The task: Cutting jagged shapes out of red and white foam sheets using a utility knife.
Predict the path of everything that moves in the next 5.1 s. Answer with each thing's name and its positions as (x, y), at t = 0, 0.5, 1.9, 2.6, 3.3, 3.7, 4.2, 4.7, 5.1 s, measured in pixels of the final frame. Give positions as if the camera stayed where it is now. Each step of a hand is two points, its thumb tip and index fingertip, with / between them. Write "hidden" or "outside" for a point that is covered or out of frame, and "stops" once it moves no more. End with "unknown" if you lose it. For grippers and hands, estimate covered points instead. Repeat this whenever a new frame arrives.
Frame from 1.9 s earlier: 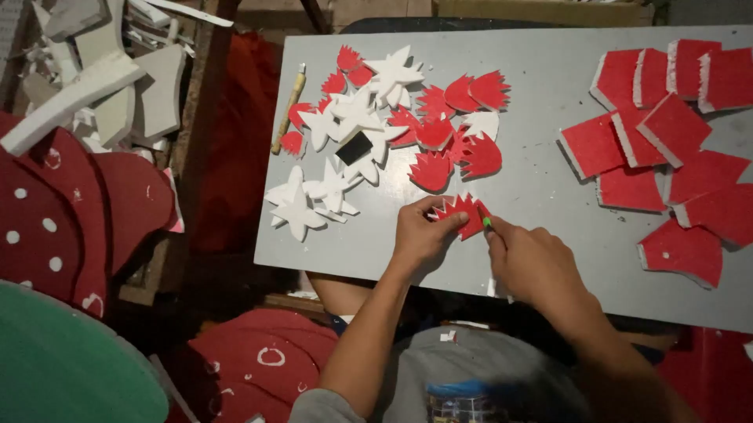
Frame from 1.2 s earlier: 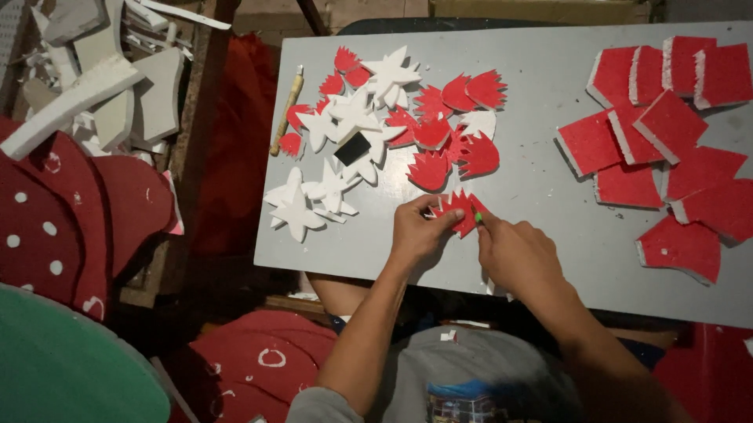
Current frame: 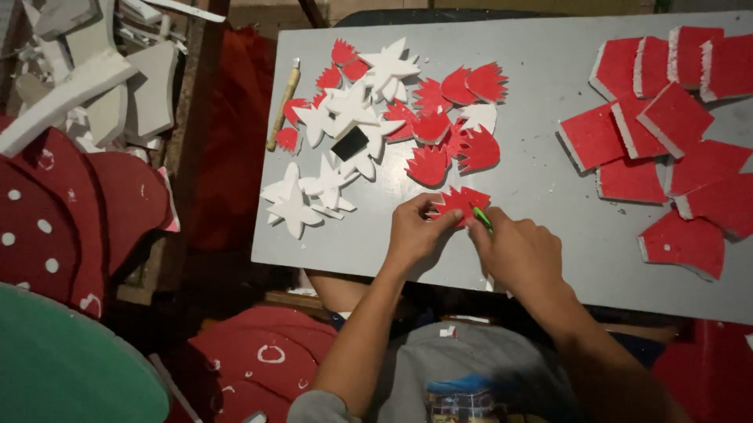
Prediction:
green utility knife: (480, 215) (479, 216) (476, 220) (466, 217) (475, 222) (468, 226) (513, 218) (530, 212) (570, 213)
jagged red foam flower: (456, 206) (447, 203) (438, 197) (431, 194) (432, 201) (423, 201) (400, 223) (418, 218) (387, 196)
triangular red foam offcut: hidden hidden hidden (466, 190) (462, 191) (462, 191) (462, 191) (506, 215) (510, 215)
left hand: (462, 216)/(447, 202) (457, 210)/(441, 198) (455, 210)/(443, 199) (453, 207)/(439, 200) (454, 215)/(435, 200) (453, 212)/(433, 201) (428, 215)/(424, 189) (430, 204)/(429, 188) (466, 252)/(464, 235)
right hand: (475, 225)/(489, 220) (480, 228)/(492, 240) (480, 227)/(484, 248) (469, 224)/(475, 243) (473, 230)/(485, 243) (473, 238)/(479, 254) (509, 228)/(515, 236) (515, 228)/(531, 226) (550, 221)/(545, 229)

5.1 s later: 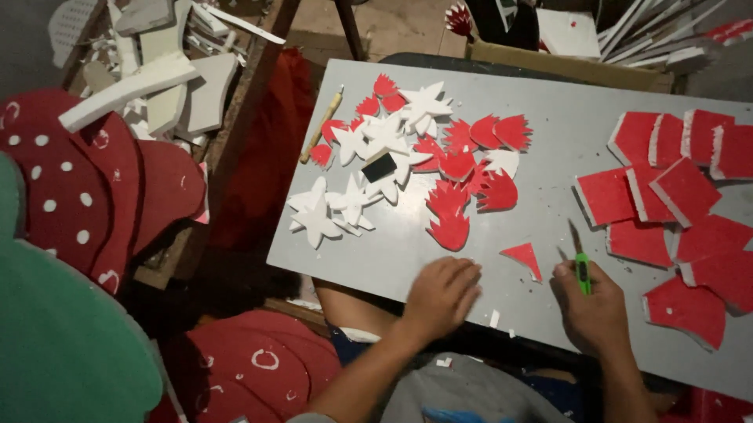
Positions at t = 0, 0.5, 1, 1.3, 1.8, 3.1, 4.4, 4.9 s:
green utility knife: (581, 263) (553, 251) (595, 252) (603, 206) (596, 236) (539, 266) (503, 247) (502, 248)
triangular red foam offcut: (524, 256) (522, 252) (524, 282) (527, 287) (522, 335) (503, 334) stops
four-sided red foam piece: (605, 197) (605, 197) (605, 197) (606, 188) (581, 200) (510, 228) (517, 237) (518, 237)
left hand: (478, 285)/(478, 268) (475, 274)/(474, 260) (497, 271)/(498, 253) (540, 341)/(543, 288) (541, 353)/(541, 314) (479, 235)/(474, 215) (486, 245)/(480, 236) (484, 247)/(482, 239)
right hand: (561, 268)/(555, 275) (525, 264)/(548, 249) (578, 251)/(576, 256) (580, 214)/(610, 201) (583, 229)/(582, 247) (546, 270)/(523, 273) (505, 267)/(504, 244) (504, 267)/(507, 247)

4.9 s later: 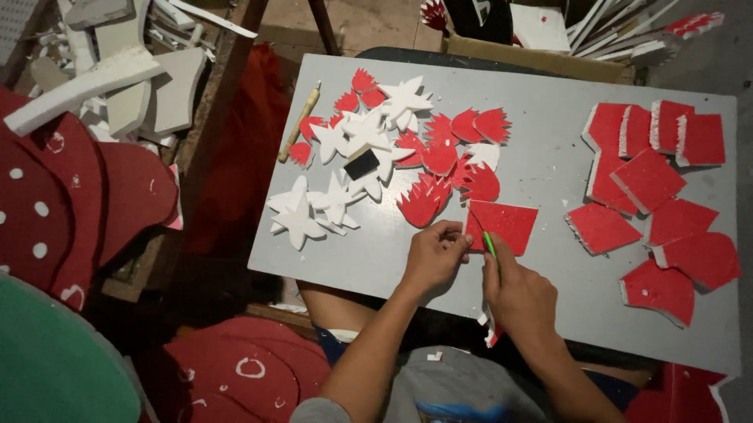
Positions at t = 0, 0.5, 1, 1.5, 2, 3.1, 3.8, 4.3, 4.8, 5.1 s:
right hand: (490, 257)/(491, 238) (487, 258)/(493, 243) (483, 253)/(491, 241) (479, 246)/(491, 246) (480, 249)/(494, 255) (496, 261)/(498, 267) (488, 253)/(497, 273) (492, 258)/(499, 271) (487, 259)/(496, 265) (480, 257)/(488, 257)

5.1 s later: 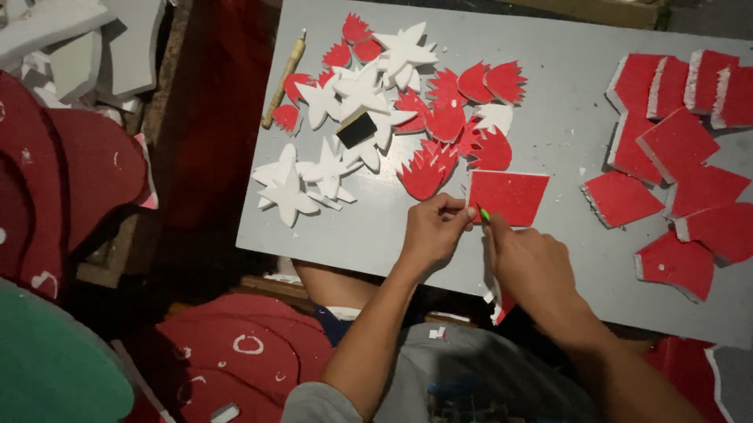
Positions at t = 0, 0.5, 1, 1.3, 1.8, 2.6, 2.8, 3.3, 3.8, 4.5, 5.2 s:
green utility knife: (485, 215) (495, 229) (489, 220) (489, 221) (492, 228) (538, 266) (579, 257) (601, 217) (582, 220) (551, 224) (531, 218)
four-sided red foam piece: (508, 197) (510, 200) (507, 195) (508, 197) (508, 202) (507, 198) (507, 205) (540, 206) (526, 215) (508, 206) (502, 203)
left hand: (472, 211)/(467, 205) (473, 213)/(469, 206) (470, 209)/(465, 204) (484, 201)/(463, 186) (484, 205)/(473, 196) (483, 203)/(472, 202) (482, 204)/(478, 202) (469, 220)/(471, 218) (499, 240)/(484, 214) (484, 213)/(475, 198) (479, 212)/(469, 200)
right hand: (487, 235)/(495, 234) (502, 252)/(504, 239) (485, 229)/(500, 240) (485, 231)/(502, 242) (494, 240)/(513, 253) (535, 281)/(560, 291) (584, 270)/(581, 285) (554, 227)/(583, 237) (535, 234)/(565, 244) (558, 224)/(536, 240) (533, 224)/(511, 253)

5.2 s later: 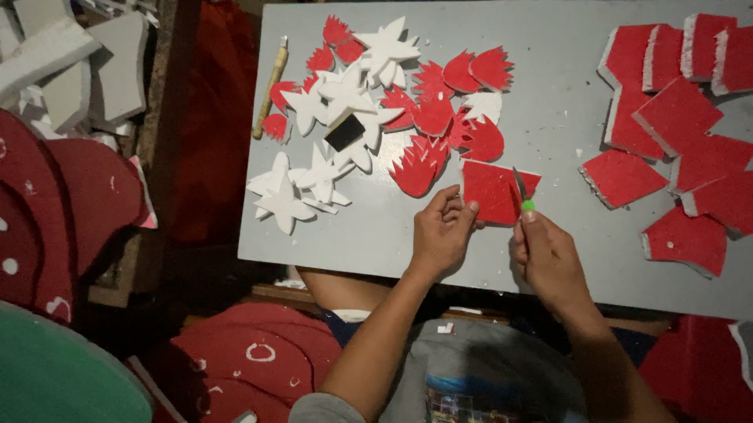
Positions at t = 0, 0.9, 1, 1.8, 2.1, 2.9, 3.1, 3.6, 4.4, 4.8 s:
green utility knife: (527, 206) (490, 201) (490, 201) (485, 198) (480, 191) (487, 200) (482, 196) (508, 211) (484, 196) (486, 198)
right hand: (530, 212)/(510, 243) (494, 223)/(489, 194) (494, 223)/(489, 195) (496, 236)/(495, 216) (492, 229)/(492, 215) (495, 237)/(501, 224) (499, 231)/(504, 223) (521, 244)/(522, 221) (487, 217)/(483, 187) (491, 223)/(493, 199)

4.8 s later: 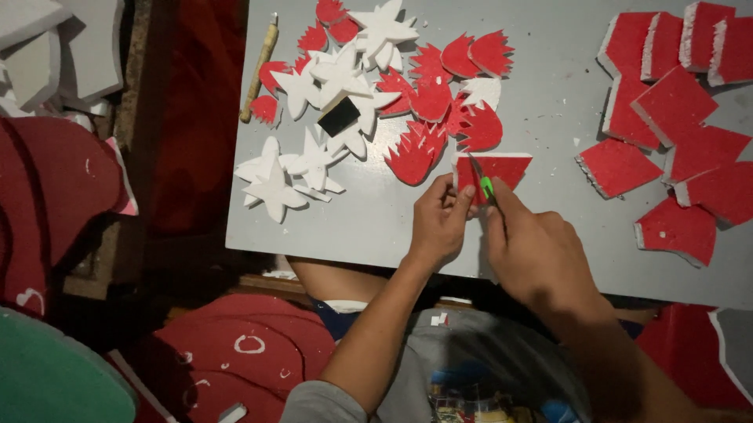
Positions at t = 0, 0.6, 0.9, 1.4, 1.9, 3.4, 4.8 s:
green utility knife: (486, 186) (485, 181) (484, 176) (489, 184) (481, 180) (477, 188) (534, 233)
right hand: (492, 212)/(492, 187) (490, 209)/(494, 188) (486, 201)/(490, 184) (494, 210)/(499, 205) (489, 194)/(492, 206) (491, 198)/(479, 205) (542, 246)/(515, 251)

